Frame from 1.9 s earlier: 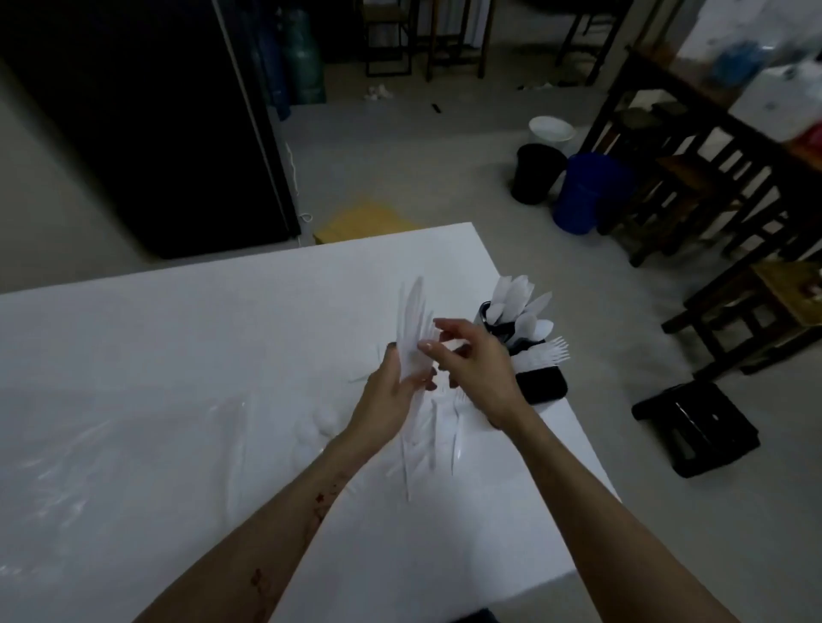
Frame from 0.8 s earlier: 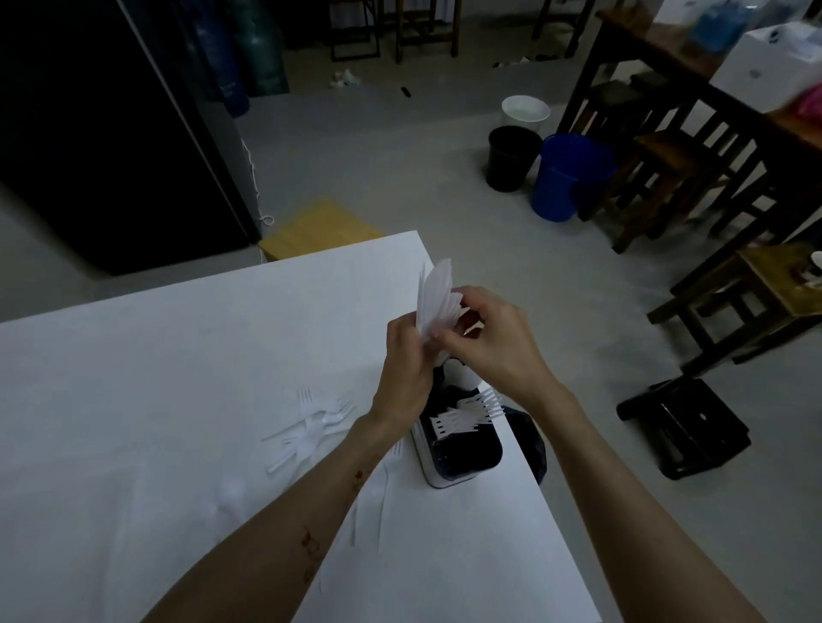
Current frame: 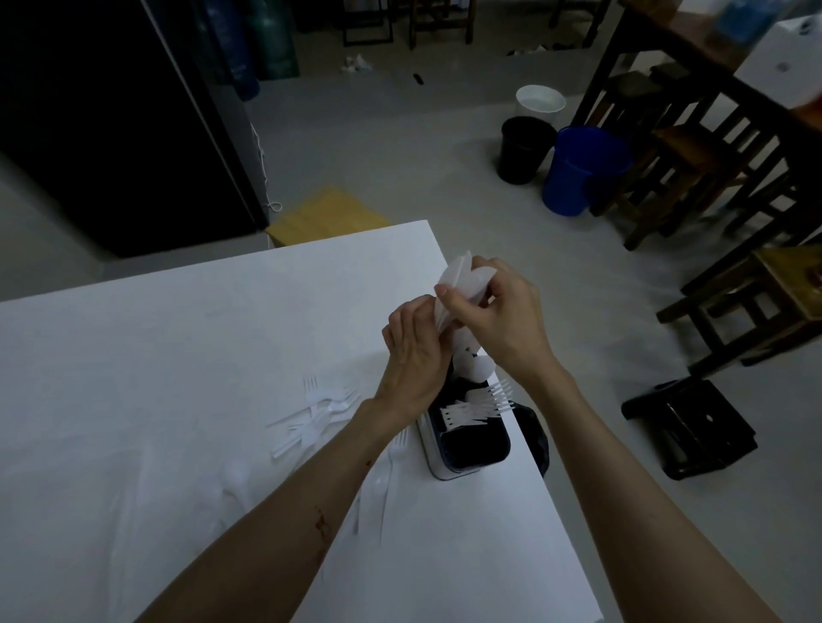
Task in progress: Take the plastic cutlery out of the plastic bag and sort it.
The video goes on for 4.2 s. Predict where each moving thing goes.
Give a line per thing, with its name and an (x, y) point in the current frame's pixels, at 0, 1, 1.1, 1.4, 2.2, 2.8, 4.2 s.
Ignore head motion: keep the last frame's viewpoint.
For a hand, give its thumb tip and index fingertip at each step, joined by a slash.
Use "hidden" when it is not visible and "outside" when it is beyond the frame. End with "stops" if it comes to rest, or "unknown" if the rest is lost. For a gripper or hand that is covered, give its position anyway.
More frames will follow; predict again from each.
large bunch of white plastic knives: (459, 290) (448, 298) (446, 296) (443, 300) (446, 290) (437, 314) (426, 340)
left hand: (449, 327)/(435, 296) (436, 335)/(439, 317) (435, 335)/(438, 323) (434, 338)/(434, 319) (438, 332)/(441, 324) (433, 351)/(433, 337) (423, 366)/(425, 340)
right hand: (441, 286)/(461, 290) (432, 282)/(455, 294) (428, 283)/(447, 291) (413, 309)/(453, 302) (412, 301)/(446, 299) (417, 327)/(449, 328) (436, 332)/(423, 312)

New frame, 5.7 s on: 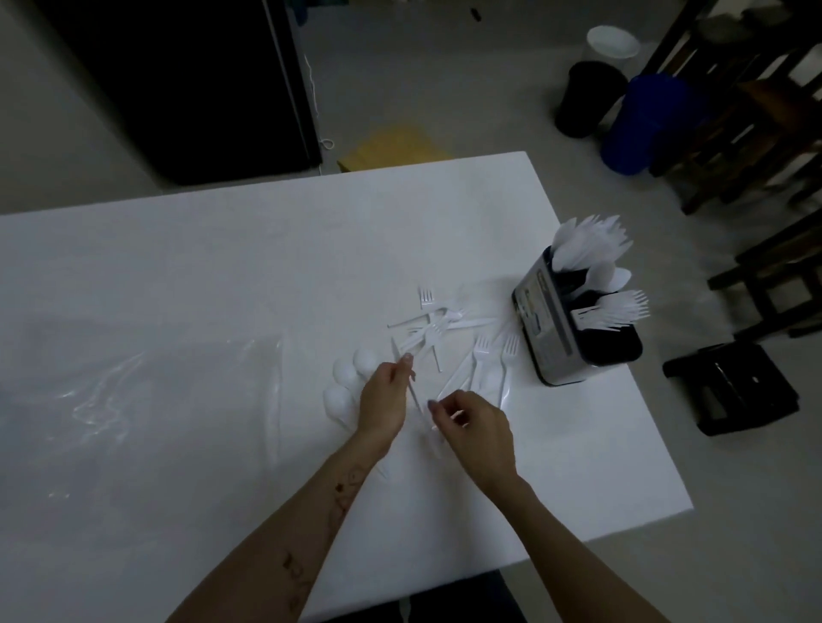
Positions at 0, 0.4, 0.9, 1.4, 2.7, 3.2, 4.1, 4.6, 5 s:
small bunch of white plastic knives: (411, 388) (373, 409) (419, 409) (406, 413) (397, 418) (419, 404) (379, 416) stops
left hand: (405, 354)/(416, 375) (378, 382)/(387, 389) (431, 385)/(433, 382) (404, 384)/(415, 386) (394, 387)/(412, 387) (424, 378)/(431, 379) (372, 390)/(384, 387) (380, 389)/(392, 387) (374, 390)/(388, 387)
right hand: (432, 403)/(438, 412) (450, 389)/(464, 394) (441, 419)/(450, 424) (475, 405)/(485, 411) (475, 350)/(497, 362) (455, 387)/(465, 394) (457, 325)/(455, 323) (469, 359)/(473, 358) (476, 368)/(474, 366)

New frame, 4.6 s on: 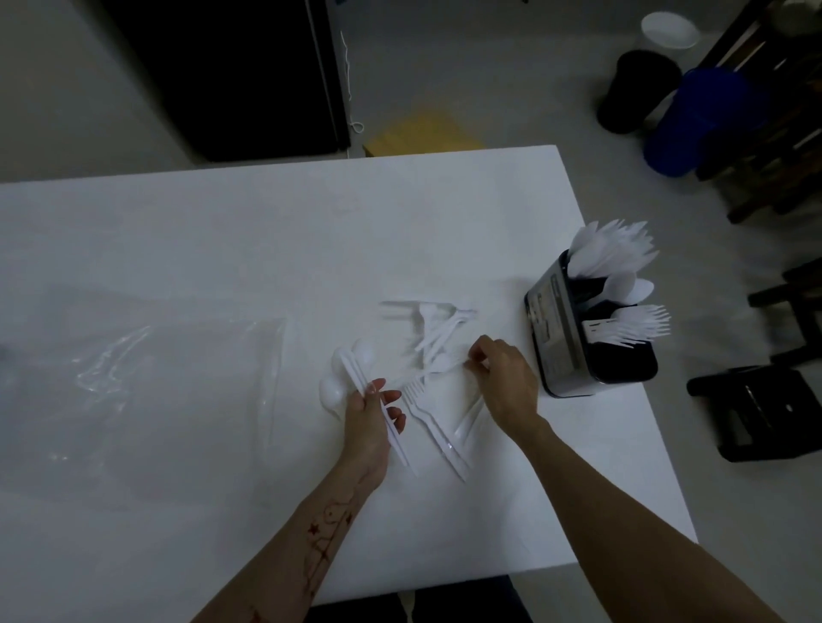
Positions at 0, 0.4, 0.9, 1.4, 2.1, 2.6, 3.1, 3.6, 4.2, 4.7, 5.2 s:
small bunch of white plastic knives: (376, 407) (371, 407) (372, 410) (394, 384) (610, 246) (637, 243) (606, 246) (594, 249) hidden hidden hidden
bunch of white plastic spoons: hidden hidden hidden hidden hidden hidden hidden hidden (344, 412) (333, 409) (295, 421)
left hand: (375, 384)/(388, 383) (368, 384)/(383, 383) (373, 386)/(385, 384) (403, 376)/(409, 375) (629, 257)/(624, 253) (630, 245)/(624, 245) (589, 265)/(590, 284) (549, 328)/(555, 298) (353, 423)/(330, 425) (339, 413)/(330, 416) (299, 420)/(307, 418)
right hand: (471, 361)/(476, 360) (477, 371)/(475, 368) (511, 368)/(503, 370) (501, 394)/(499, 383) (695, 248)/(682, 224) (686, 249)/(685, 222) (635, 229)/(630, 205) (615, 269)/(610, 230) (432, 442)/(432, 422) (445, 421)/(446, 402) (335, 433)/(358, 416)

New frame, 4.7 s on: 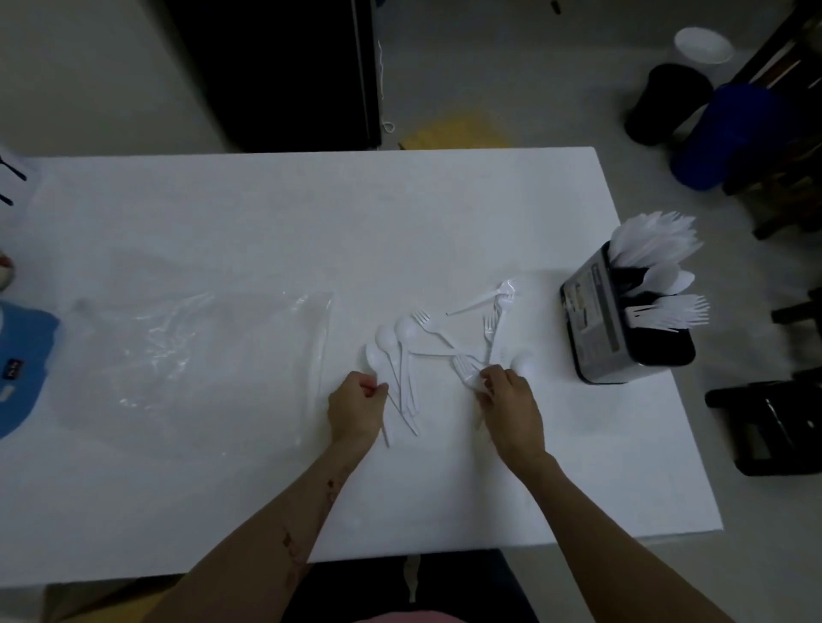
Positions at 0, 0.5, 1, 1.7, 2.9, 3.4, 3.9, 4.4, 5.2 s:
bunch of white plastic spoons: (378, 379) (343, 388) (354, 384) (355, 388) (357, 388) (363, 385) (360, 384) (353, 387) (373, 386)
white plastic spoon: hidden hidden hidden (404, 349) (404, 349) (388, 353) (374, 371) hidden hidden
white plastic spoon: (407, 349) (407, 349) (407, 349) (407, 349) (407, 349) (407, 349) (407, 349) (407, 349) (385, 374)
left hand: (384, 383)/(374, 386) (347, 386)/(354, 386) (353, 384)/(373, 381) (362, 377)/(369, 377) (367, 379)/(376, 379) (368, 377)/(380, 375) (365, 378)/(379, 379) (364, 379)/(368, 379) (376, 379)/(383, 375)
right hand: (482, 398)/(483, 380) (380, 401)/(400, 387) (406, 378)/(410, 384) (413, 375)/(421, 372) (421, 381)/(429, 382) (415, 383)/(421, 386) (402, 403)/(406, 405) (412, 387)/(425, 387) (415, 400)/(413, 391)

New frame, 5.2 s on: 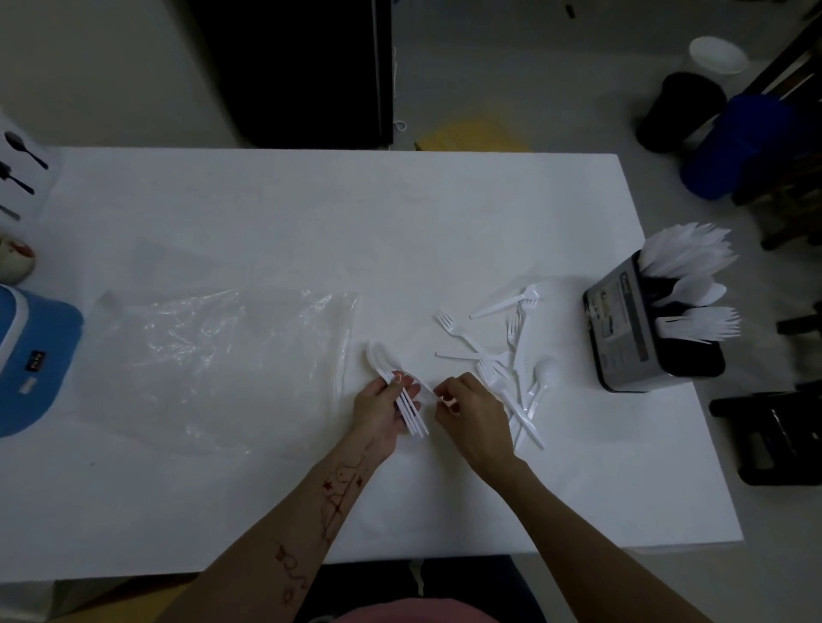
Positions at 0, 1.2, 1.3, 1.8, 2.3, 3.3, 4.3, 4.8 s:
bunch of white plastic spoons: (397, 388) (463, 390) (470, 389) (484, 401) (460, 400) (449, 401) (473, 396) (436, 397)
white plastic spoon: (542, 379) (567, 365) (563, 364) (505, 369) hidden hidden hidden hidden
left hand: (401, 381)/(407, 377) (471, 389)/(475, 380) (481, 386)/(485, 379) (494, 399)/(497, 390) (476, 388)/(476, 397) (470, 399)/(469, 391) (485, 398)/(489, 385) (449, 398)/(449, 388)
right hand: (440, 404)/(437, 394) (553, 374)/(561, 387) (552, 370)/(553, 385) (498, 374)/(498, 387) (529, 391)/(541, 400) (525, 374)/(531, 386) (477, 375)/(493, 382) (523, 356)/(531, 355)

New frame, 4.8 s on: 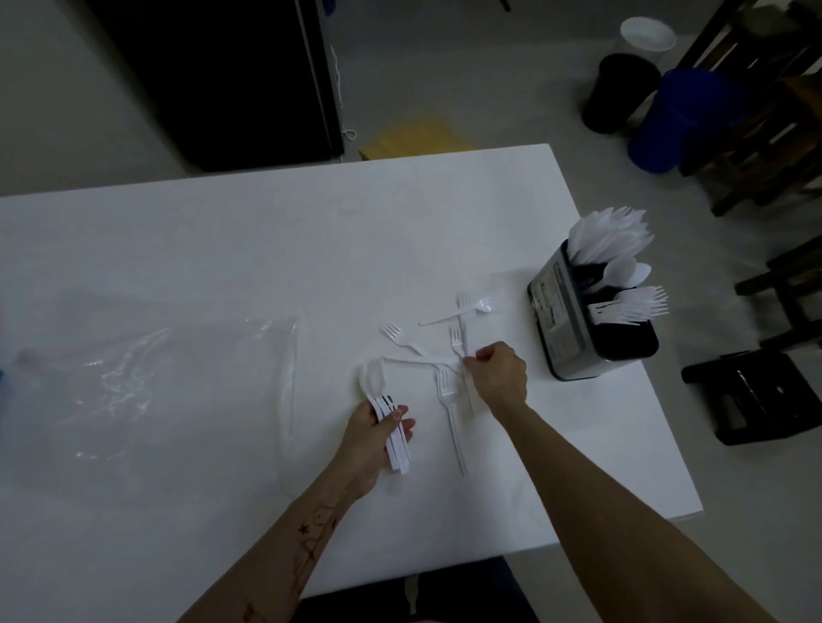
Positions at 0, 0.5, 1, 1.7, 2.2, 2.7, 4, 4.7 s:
bunch of white plastic spoons: (387, 412) (389, 403) (403, 395) (640, 214) (614, 258) (603, 274) stops
white plastic fork: (464, 357) (493, 374) (491, 367) stops
bunch of white plastic forks: hidden hidden hidden hidden hidden hidden (418, 370) (386, 399)
left hand: (399, 412)/(400, 401) (399, 405)/(405, 393) (418, 393)/(424, 394) (637, 244)/(651, 222) (624, 271)/(612, 271) (592, 288)/(597, 252) (406, 387)/(406, 384) (393, 390)/(406, 391)
right hand: (472, 358)/(480, 355) (498, 401)/(507, 401) (453, 376)/(453, 380) (661, 212)/(674, 176) (637, 253)/(631, 230) (651, 283)/(633, 250) (483, 369)/(482, 375) (453, 412)/(474, 419)

